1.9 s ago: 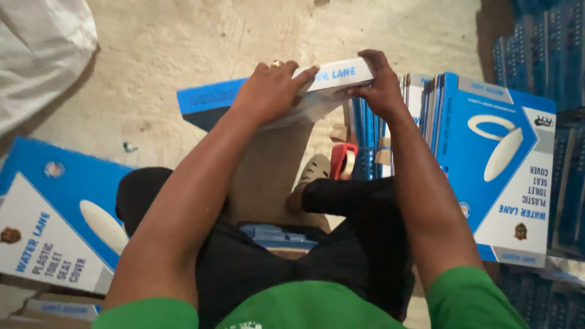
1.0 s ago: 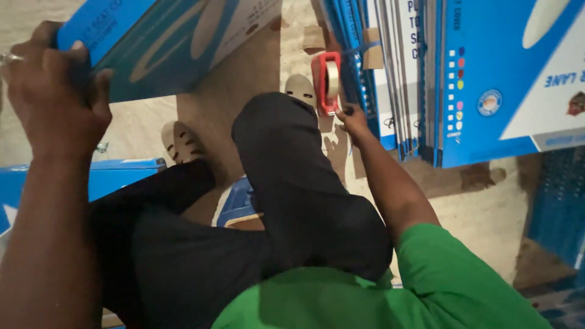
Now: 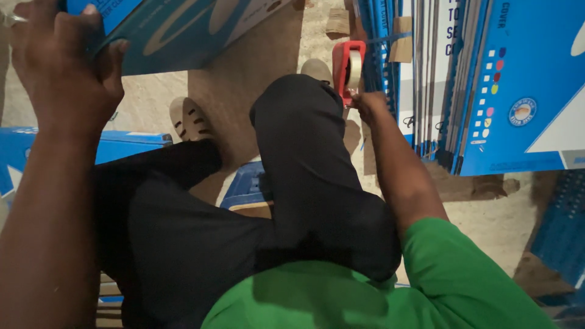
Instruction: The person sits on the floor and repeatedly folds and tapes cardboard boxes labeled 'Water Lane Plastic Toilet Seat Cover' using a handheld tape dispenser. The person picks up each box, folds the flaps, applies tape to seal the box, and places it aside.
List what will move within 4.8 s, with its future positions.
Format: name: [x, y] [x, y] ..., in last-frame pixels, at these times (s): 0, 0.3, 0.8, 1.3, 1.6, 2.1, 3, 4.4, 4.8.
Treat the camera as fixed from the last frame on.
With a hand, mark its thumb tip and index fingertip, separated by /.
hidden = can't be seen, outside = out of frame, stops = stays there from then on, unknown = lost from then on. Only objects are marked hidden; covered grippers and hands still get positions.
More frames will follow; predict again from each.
blue and white toilet seat cover box: [187, 27] [188, 30] [178, 39] [147, 27] outside [65, 33] [127, 5] outside [23, 243]
left hand: [102, 64]/[86, 47] [101, 64]/[85, 48] [92, 68]/[80, 57] [73, 49]/[60, 26] [127, 45]/[97, 19] [123, 49]/[91, 21] [136, 53]/[82, 21] outside [144, 251]/[129, 242]
right hand: [352, 95]/[358, 102] [352, 96]/[350, 101] [351, 116]/[351, 114] [352, 121]/[352, 120] [394, 99]/[391, 95] [144, 14]/[159, 24] [198, 25]/[214, 26] [273, 80]/[280, 58] [276, 90]/[278, 67]

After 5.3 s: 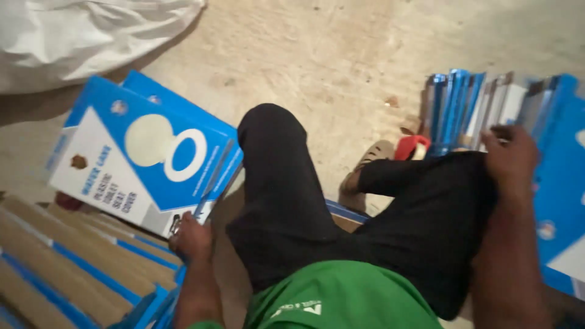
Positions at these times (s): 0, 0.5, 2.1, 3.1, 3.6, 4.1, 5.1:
blue and white toilet seat cover box: [142, 157] [146, 141] stops
blue and white toilet seat cover box: [565, 196] hidden outside [436, 81] [425, 74] [411, 74] [389, 69]
left hand: [209, 218]/[186, 206] [243, 158]/[229, 127] [265, 65]/[257, 55] [344, 32]/[326, 11] [333, 4]/[312, 6] [334, 16]/[306, 16] [337, 32]/[292, 10]
right hand: [481, 129]/[493, 129] [478, 164]/[491, 162] [577, 259]/outside [549, 87]/[573, 74] [544, 71]/[548, 73] [507, 65]/[536, 52] [406, 69]/[421, 54]

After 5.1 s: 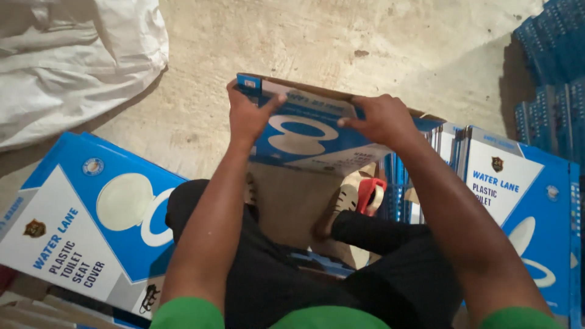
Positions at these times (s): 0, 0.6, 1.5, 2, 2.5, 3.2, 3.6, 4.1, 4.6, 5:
blue and white toilet seat cover box: [324, 130] [336, 138] [342, 131] [334, 129] [342, 132] [343, 133] [337, 136] [333, 139] [331, 143] [339, 145]
left hand: [282, 101]/[243, 85] [284, 128]/[258, 90] [283, 118]/[275, 96] [275, 114]/[258, 85] [283, 101]/[256, 77] [273, 89]/[270, 81] [275, 102]/[265, 88] [273, 106]/[250, 91] [273, 110]/[263, 92] [274, 106]/[280, 86]
right hand: [342, 126]/[353, 113] [316, 118]/[311, 110] [428, 142]/[462, 108] [411, 132]/[444, 122] [429, 127]/[444, 120] [421, 130]/[414, 125] [413, 130]/[415, 126] [400, 130]/[429, 117] [360, 133]/[368, 118] [359, 145]/[364, 122]

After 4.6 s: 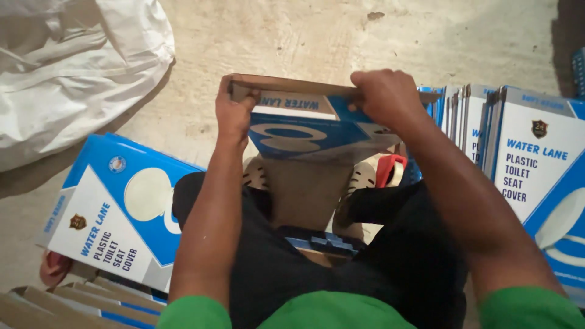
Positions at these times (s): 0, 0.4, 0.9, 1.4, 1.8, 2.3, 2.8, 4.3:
blue and white toilet seat cover box: [320, 123] [328, 125] [332, 129] [327, 122] [324, 117] [317, 116] [327, 126] [333, 118]
left hand: [255, 95]/[243, 77] [255, 91]/[257, 69] [308, 126]/[317, 87] [347, 127]/[358, 85] [364, 124]/[372, 80] [360, 113]/[375, 88] [372, 112]/[380, 94] [369, 115]/[370, 104]
right hand: [349, 109]/[358, 92] [349, 123]/[353, 96] [367, 125]/[383, 87] [405, 105]/[424, 75] [434, 93]/[437, 70] [395, 113]/[396, 86] [442, 121]/[451, 104] [378, 191]/[381, 194]

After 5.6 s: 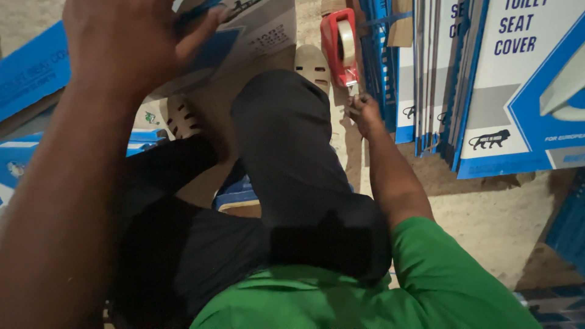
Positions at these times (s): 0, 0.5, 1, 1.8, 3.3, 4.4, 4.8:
blue and white toilet seat cover box: [155, 55] [122, 63] [128, 75] [132, 74] [139, 69] outside outside
left hand: [208, 23]/[175, 10] [211, 19]/outside [214, 21]/outside [214, 29]/outside [198, 69]/outside [86, 77]/[46, 35] [52, 79]/[33, 57]
right hand: [354, 93]/[352, 95] [339, 103]/[342, 105] [408, 57]/[407, 57] outside/[247, 14] [273, 13]/outside [355, 105]/[361, 98] [343, 76]/[352, 67]

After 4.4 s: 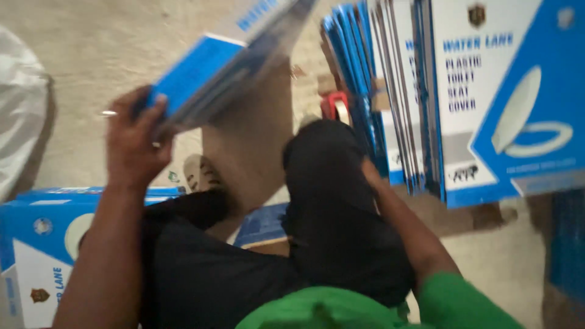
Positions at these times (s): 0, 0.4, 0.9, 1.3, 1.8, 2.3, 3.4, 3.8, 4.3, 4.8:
blue and white toilet seat cover box: [233, 59] [204, 68] [205, 75] [201, 81] [185, 89] [180, 92] [187, 50] [185, 47] [190, 52] [201, 28]
left hand: [172, 124]/[163, 97] [145, 126]/[143, 111] [150, 124]/[147, 108] [154, 124]/[149, 110] [138, 126]/[136, 105] [138, 115]/[132, 102] [160, 112]/[147, 94] [163, 107]/[147, 93] [159, 105]/[149, 93] [179, 108]/[141, 88]
right hand: [348, 155]/[352, 150] [336, 133]/[343, 127] [337, 126]/[338, 130] [338, 129]/[341, 135] [347, 142]/[346, 142] [338, 142]/[340, 144] [169, 75]/[180, 80] [172, 72]/[183, 76] [162, 75]/[181, 81] [201, 79]/[214, 63]

